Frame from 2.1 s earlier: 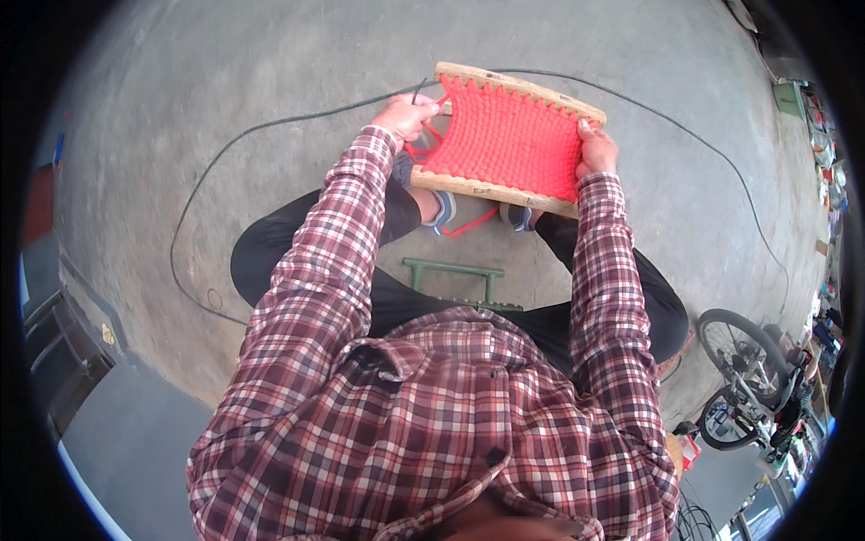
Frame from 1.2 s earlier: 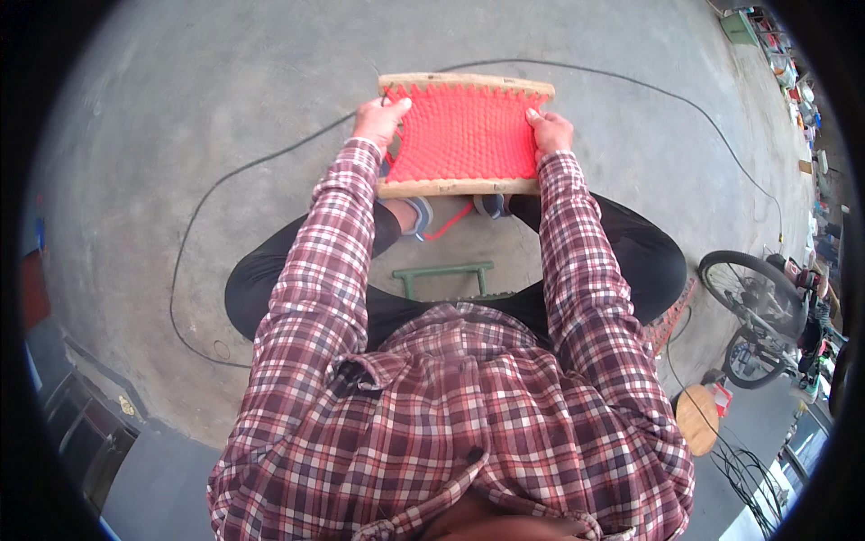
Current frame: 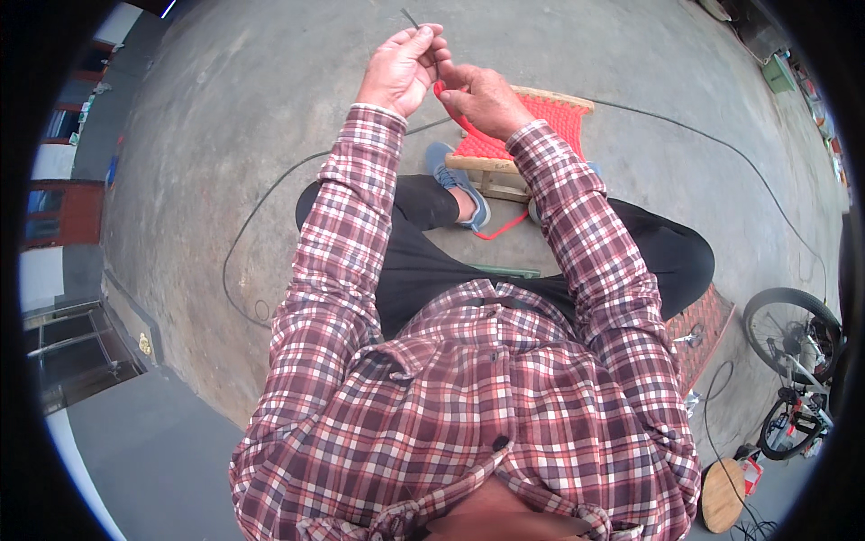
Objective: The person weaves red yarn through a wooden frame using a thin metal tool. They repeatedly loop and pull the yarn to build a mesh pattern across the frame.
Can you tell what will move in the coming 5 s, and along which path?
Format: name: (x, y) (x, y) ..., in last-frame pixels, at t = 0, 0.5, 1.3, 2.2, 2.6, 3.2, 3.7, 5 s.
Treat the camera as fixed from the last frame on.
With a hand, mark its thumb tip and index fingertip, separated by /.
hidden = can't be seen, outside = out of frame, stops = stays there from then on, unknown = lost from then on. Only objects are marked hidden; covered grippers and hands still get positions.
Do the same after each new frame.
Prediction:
thin metal weaving needle: (423, 37) (411, 47) (386, 10) (374, 32) (349, 27) (429, 90) (446, 105) (435, 99)
loose length of flat red yarn: (456, 114) (439, 116) (440, 76) (421, 109) (399, 96) (445, 140) (447, 138) (436, 104)
left hand: (423, 30)/(438, 32) (416, 52)/(430, 53) (389, 16)/(407, 16) (369, 37)/(383, 35) (355, 35)/(368, 33) (422, 100)/(427, 95) (442, 106)/(444, 103) (429, 98)/(433, 95)
right hand: (449, 94)/(444, 80) (448, 97)/(453, 94) (458, 69)/(462, 54) (419, 84)/(418, 89) (430, 105)/(432, 102) (504, 120)/(507, 100) (468, 132)/(466, 108) (451, 135)/(456, 97)

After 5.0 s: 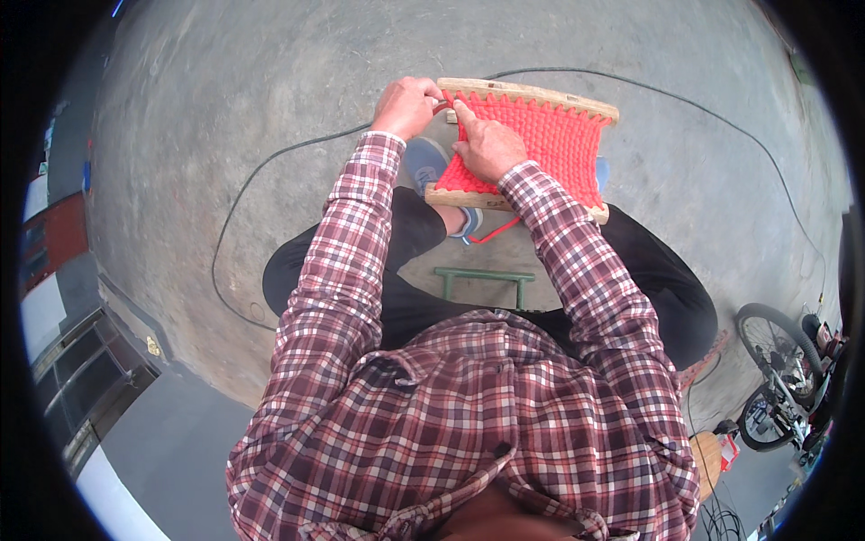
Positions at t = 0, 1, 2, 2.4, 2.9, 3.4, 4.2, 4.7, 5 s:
wooden stool with red woven seat: (524, 150) (521, 154) (520, 164) (529, 168) (529, 168) (529, 170) (518, 167) stops
thin metal weaving needle: (441, 103) (437, 108) (444, 125) (450, 126) (451, 132) (455, 129) (457, 114) (431, 133) (427, 138)
loose length of flat red yarn: (442, 108) hidden (431, 155) (432, 172) (441, 173) (445, 150) (437, 155) (432, 159) (429, 156)
left hand: (434, 102)/(439, 98) (430, 107)/(431, 103) (442, 122)/(443, 122) (442, 125)/(445, 126) (449, 126)/(450, 131) (440, 142)/(434, 146) (436, 133)/(437, 137) (415, 143)/(418, 137) (413, 147)/(410, 149)
right hand: (458, 146)/(464, 102) (440, 156)/(455, 116) (459, 159)/(479, 116) (467, 162)/(481, 117) (471, 160)/(483, 114) (470, 161)/(483, 118) (464, 155)/(480, 113) (468, 157)/(479, 119) (464, 161)/(476, 125)

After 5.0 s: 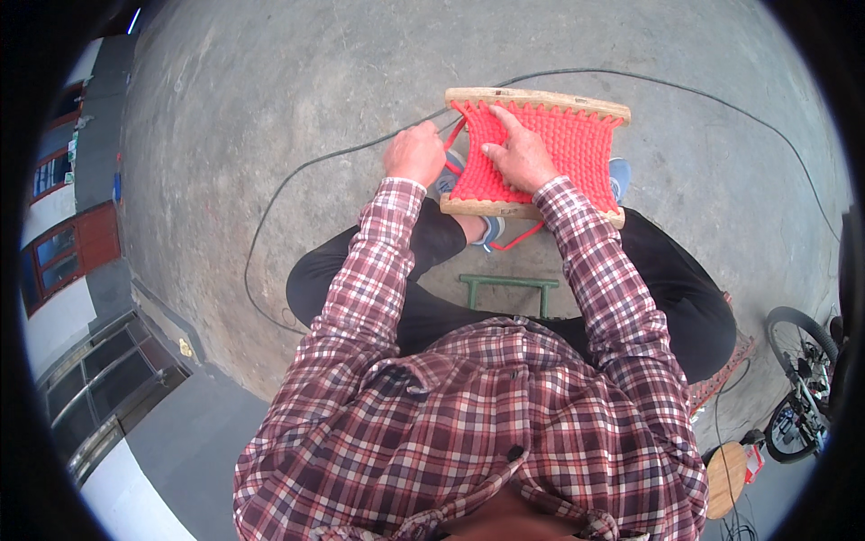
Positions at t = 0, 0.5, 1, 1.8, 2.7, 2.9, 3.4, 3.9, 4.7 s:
thin metal weaving needle: (449, 126) (470, 114) (457, 121) (460, 119) (469, 128) (467, 129) hidden hidden (480, 121)
loose length of flat red yarn: (451, 143) (463, 113) (463, 144) (463, 158) (460, 109) (460, 108) (464, 108) (476, 105) (479, 111)
left hand: (435, 135)/(432, 137) (463, 126)/(461, 129) (451, 130)/(451, 127) (453, 116)/(450, 119) (459, 119)/(464, 127) (455, 116)/(453, 117) (462, 115)/(460, 120) (471, 117)/(470, 118) (473, 118)/(479, 122)
right hand: (486, 148)/(496, 111) (489, 148)/(498, 112) (481, 156)/(491, 117) (474, 151)/(484, 109) (475, 143)/(486, 110) (475, 138)/(486, 102) (483, 109)/(493, 111) (496, 104)/(504, 104) (495, 108)/(503, 107)

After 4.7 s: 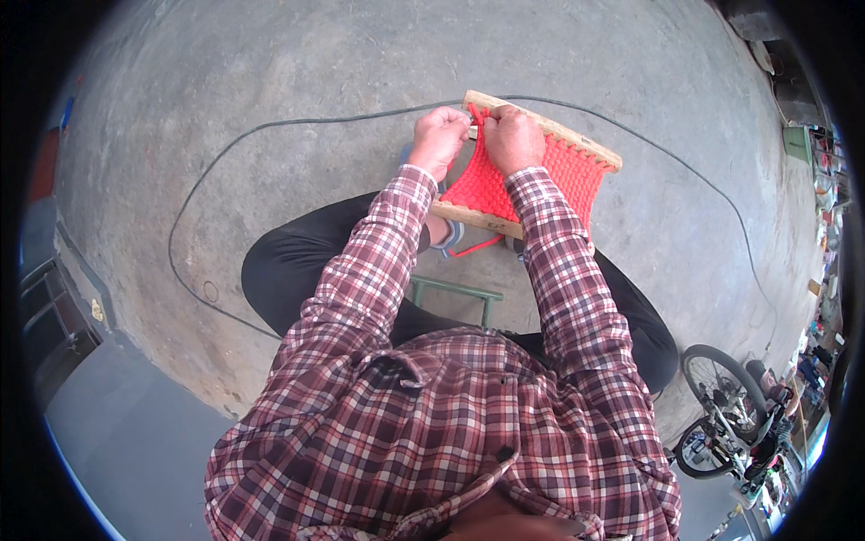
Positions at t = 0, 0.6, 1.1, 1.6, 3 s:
loose length of flat red yarn: (474, 115) (465, 149) (475, 114) stops

